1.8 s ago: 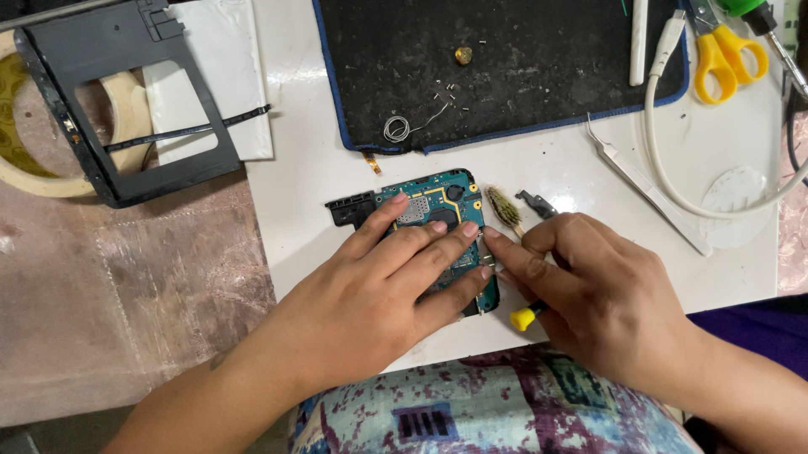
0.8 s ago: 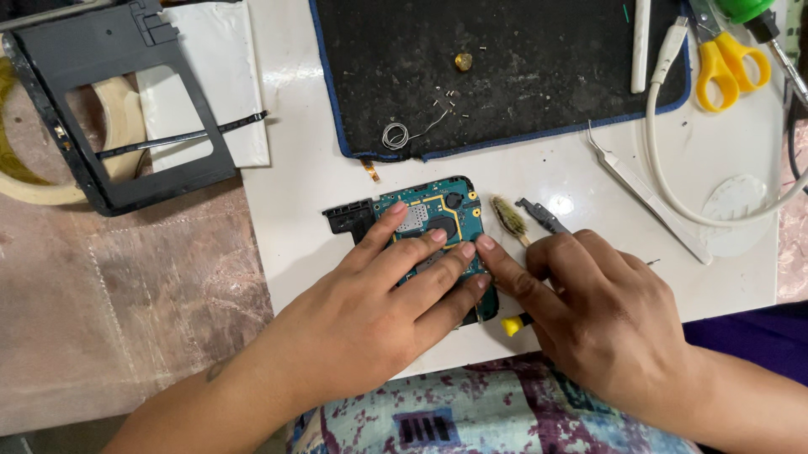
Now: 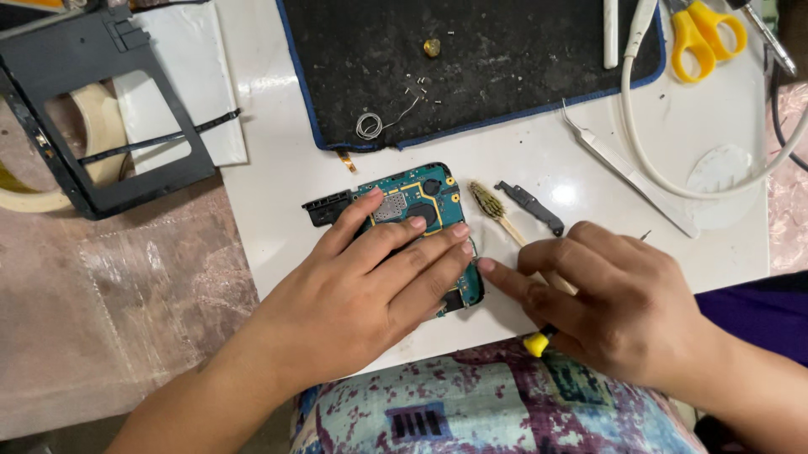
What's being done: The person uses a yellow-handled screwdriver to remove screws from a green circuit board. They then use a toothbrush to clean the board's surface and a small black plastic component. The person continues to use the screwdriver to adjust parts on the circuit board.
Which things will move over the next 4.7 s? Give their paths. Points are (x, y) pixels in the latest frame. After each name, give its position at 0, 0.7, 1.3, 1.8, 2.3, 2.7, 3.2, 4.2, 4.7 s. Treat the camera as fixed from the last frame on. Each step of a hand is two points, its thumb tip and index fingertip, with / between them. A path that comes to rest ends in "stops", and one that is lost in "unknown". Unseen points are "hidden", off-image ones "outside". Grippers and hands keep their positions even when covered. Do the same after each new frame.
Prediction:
yellow-capped screwdriver: (544, 335) (631, 326) (615, 285) (583, 278) (586, 273) (587, 275) (585, 272) (586, 321) (525, 315)
left hand: (434, 304)/(464, 247) (432, 301)/(470, 252) (426, 302)/(464, 264) (428, 311)/(458, 271) (422, 306)/(447, 259) (420, 307)/(441, 270) (431, 307)/(451, 269) stops
right hand: (525, 291)/(489, 267) (577, 268)/(568, 246) (578, 231)/(570, 210) (534, 248)/(536, 210) (533, 243)/(539, 208) (538, 246)/(540, 209) (538, 239)/(545, 202) (551, 262)/(519, 235) (515, 281)/(477, 254)

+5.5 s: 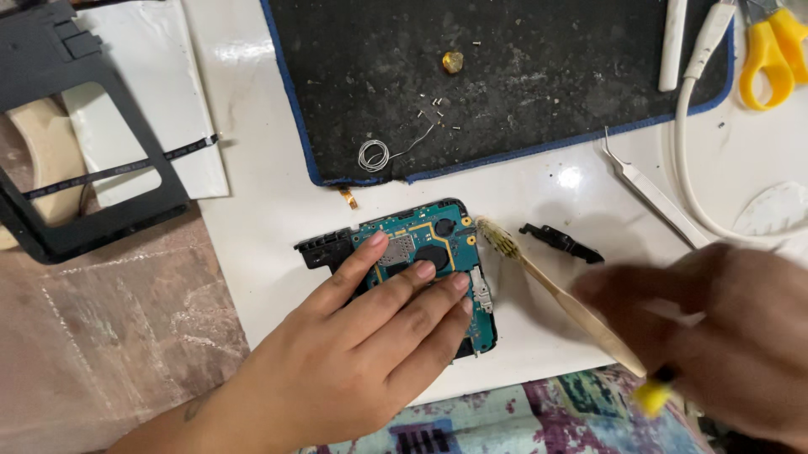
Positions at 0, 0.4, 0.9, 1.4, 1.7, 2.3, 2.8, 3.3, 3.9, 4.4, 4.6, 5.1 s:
green phone circuit board in black frame: (427, 266) (426, 268) (434, 269) (440, 269) (440, 269) (442, 273) (446, 280) (444, 280) (437, 289) (436, 289) (434, 292) (438, 285)
yellow-capped screwdriver: (659, 383) (645, 290) (724, 348) (597, 323) (683, 325) (633, 300) (612, 332) (574, 356) (568, 344) (577, 347) (568, 332) (555, 329)
wooden toothbrush: (559, 296) (559, 296) (559, 296) (561, 284) (611, 258) (634, 196) (624, 243) stops
small black plastic component: (563, 243) (563, 243) (563, 243) (563, 243) (563, 243) (563, 243) (545, 278) (510, 305) (514, 299) (508, 296) (508, 290) (500, 291)
left hand: (438, 353)/(455, 313) (442, 354)/(453, 320) (451, 364)/(465, 295) (451, 365)/(475, 308) (448, 360)/(485, 306) (447, 368)/(467, 306) (446, 369)/(459, 308) (445, 367)/(463, 305) (446, 347)/(472, 282) (444, 341)/(469, 277) (447, 342)/(469, 278) (433, 354)/(469, 294)
right hand: (582, 305)/(569, 266) (614, 270)/(603, 231) (650, 317)/(639, 293) (580, 327)/(576, 282) (629, 293)/(646, 272) (630, 293)/(610, 245) (573, 307)/(580, 283) (544, 333)/(532, 290) (555, 326)/(529, 283) (536, 308)/(535, 291) (529, 297)/(538, 282) (513, 304)/(525, 291)

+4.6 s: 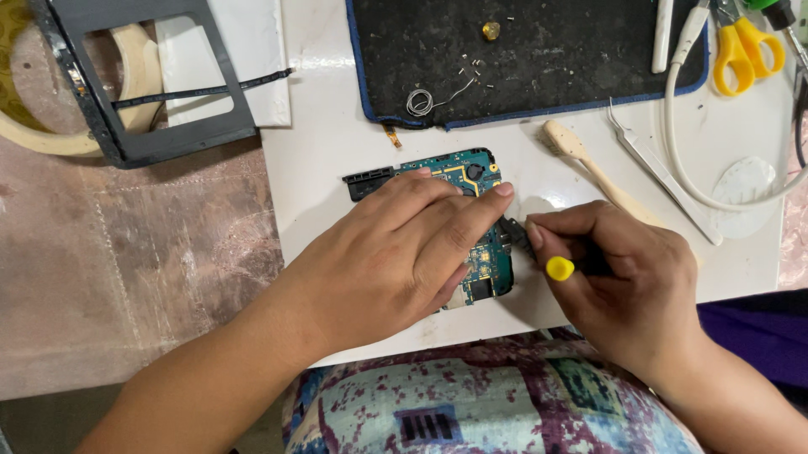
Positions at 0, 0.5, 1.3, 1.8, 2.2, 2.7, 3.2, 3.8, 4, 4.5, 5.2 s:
yellow-capped screwdriver: (572, 266) (560, 266) (607, 316) (571, 340) (569, 327) (577, 327) (540, 350) (538, 353) (548, 351) (559, 349) (554, 344)
small black plastic component: (518, 237) (510, 240) (509, 259) (506, 253) stops
left hand: (469, 267)/(500, 181) (455, 280)/(494, 214) (459, 261)/(491, 217) (457, 261)/(491, 218) (458, 260)/(492, 220) (456, 261)/(490, 221) (458, 263)/(488, 220) (459, 268)/(490, 222) (463, 277)/(500, 236) (453, 291)/(501, 248) (458, 293)/(501, 251)
right hand: (538, 238)/(545, 225) (523, 246)/(533, 235) (558, 291)/(551, 245) (526, 298)/(517, 284) (528, 298)/(515, 279) (531, 298)/(520, 280) (526, 304)/(509, 283) (543, 307)/(509, 278) (546, 322)/(513, 276) (558, 313)/(527, 274) (555, 319)/(524, 266)

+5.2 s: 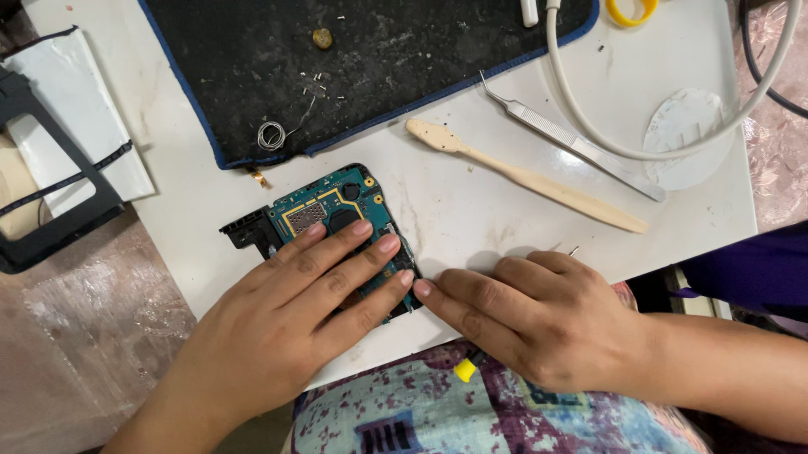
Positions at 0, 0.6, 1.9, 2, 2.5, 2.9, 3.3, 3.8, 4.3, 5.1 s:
green phone circuit board in black frame: (347, 230) (351, 232) (338, 235) (337, 235) (334, 239) (334, 243) (334, 240) (339, 251) stops
small black plastic component: (409, 270) (414, 273) (404, 272) (401, 279) (399, 283) (400, 279) (408, 287) (401, 271) (402, 266) (408, 285)
left hand: (359, 325)/(402, 271) (359, 318)/(388, 269) (387, 335)/(386, 264) (389, 334)/(388, 262) (389, 328)/(385, 264) (390, 333)/(385, 271) (384, 336)/(392, 267) (386, 330)/(401, 298) (385, 334)/(403, 285) (397, 361)/(406, 278)
right hand: (480, 331)/(429, 283) (440, 320)/(421, 292) (436, 319)/(418, 293) (438, 310)/(415, 293) (451, 315)/(411, 292) (460, 323)/(411, 293) (476, 328)/(422, 303) (470, 335)/(414, 314) (471, 330)/(421, 302) (467, 331)/(421, 300)

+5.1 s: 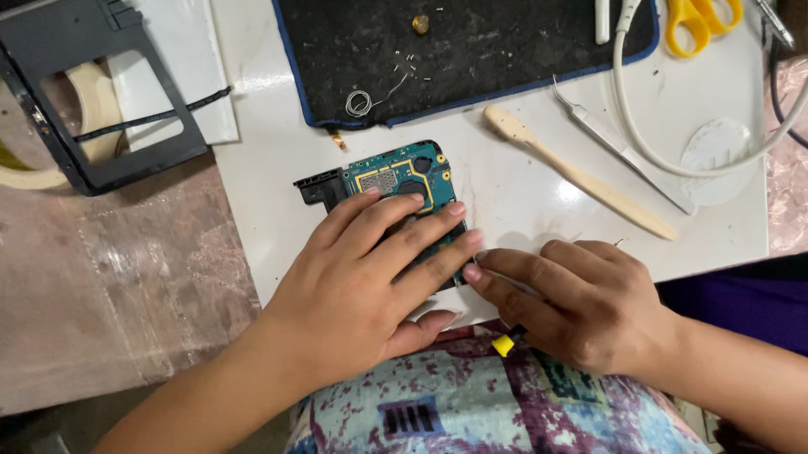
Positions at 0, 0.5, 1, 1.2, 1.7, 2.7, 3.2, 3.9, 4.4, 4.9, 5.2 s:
green phone circuit board in black frame: (405, 208) (422, 256) (418, 265) (424, 276) (459, 320) (466, 341) (471, 341) (469, 334) (446, 309) (465, 326) (483, 340)
yellow-capped screwdriver: (511, 337) (509, 325) (509, 329) (522, 339) (605, 369) (608, 399) (608, 402) (641, 398) (622, 383) (651, 412) (704, 425)
small black plastic component: (463, 252) (459, 236) (455, 240) (466, 253) (509, 320) (515, 362) (513, 365) (518, 362) (507, 356) (511, 362) (511, 372)
left hand: (447, 323)/(469, 240) (458, 239)/(416, 112) (456, 267)/(415, 179) (472, 272)/(434, 190) (482, 344)/(438, 310) (478, 396)/(457, 362) (493, 391)/(471, 362) (489, 392)/(469, 357) (483, 387)/(466, 363) (480, 391)/(457, 364) (487, 404)/(446, 368)
right hand: (509, 306)/(475, 267) (499, 303)/(474, 266) (499, 294)/(479, 267) (490, 305)/(486, 285) (529, 334)/(525, 288) (525, 392)/(509, 317) (537, 362)/(519, 326) (544, 390)/(520, 313) (537, 327)/(514, 319) (558, 378)/(529, 318) (539, 366)/(565, 330)

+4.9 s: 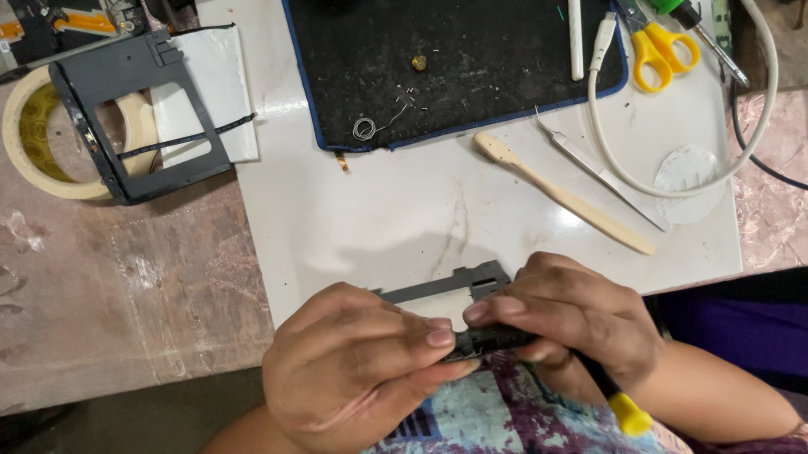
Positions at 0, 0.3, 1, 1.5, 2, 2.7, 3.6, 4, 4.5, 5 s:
green phone circuit board in black frame: (448, 313) (461, 322) (442, 303) (441, 304) (440, 288) (430, 287) (435, 341) (435, 350) (449, 339) (420, 281)
yellow-capped screwdriver: (603, 381) (645, 387) (617, 365) (616, 372) (606, 325) (570, 375) (570, 415) (558, 407) (534, 389) (496, 287)
small black plastic component: (487, 343) (485, 348) (477, 339) (472, 343) (471, 320) (475, 323) (455, 353) (455, 351) (451, 289) (448, 248)
left hand: (463, 374)/(439, 340) (465, 377)/(428, 341) (462, 356)/(449, 317) (458, 357)/(442, 320) (468, 356)/(441, 286) (470, 354)/(446, 308) (429, 381)/(420, 342) (443, 396)/(443, 306) (426, 358)/(468, 303) (423, 257)/(416, 186)
right hand: (527, 356)/(502, 306) (512, 348)/(528, 311) (484, 334)/(490, 287) (478, 359)/(489, 301) (505, 333)/(504, 288) (494, 315)/(510, 290) (482, 348)/(485, 311) (480, 349)/(483, 313) (468, 353)/(470, 328) (465, 277)/(457, 225)

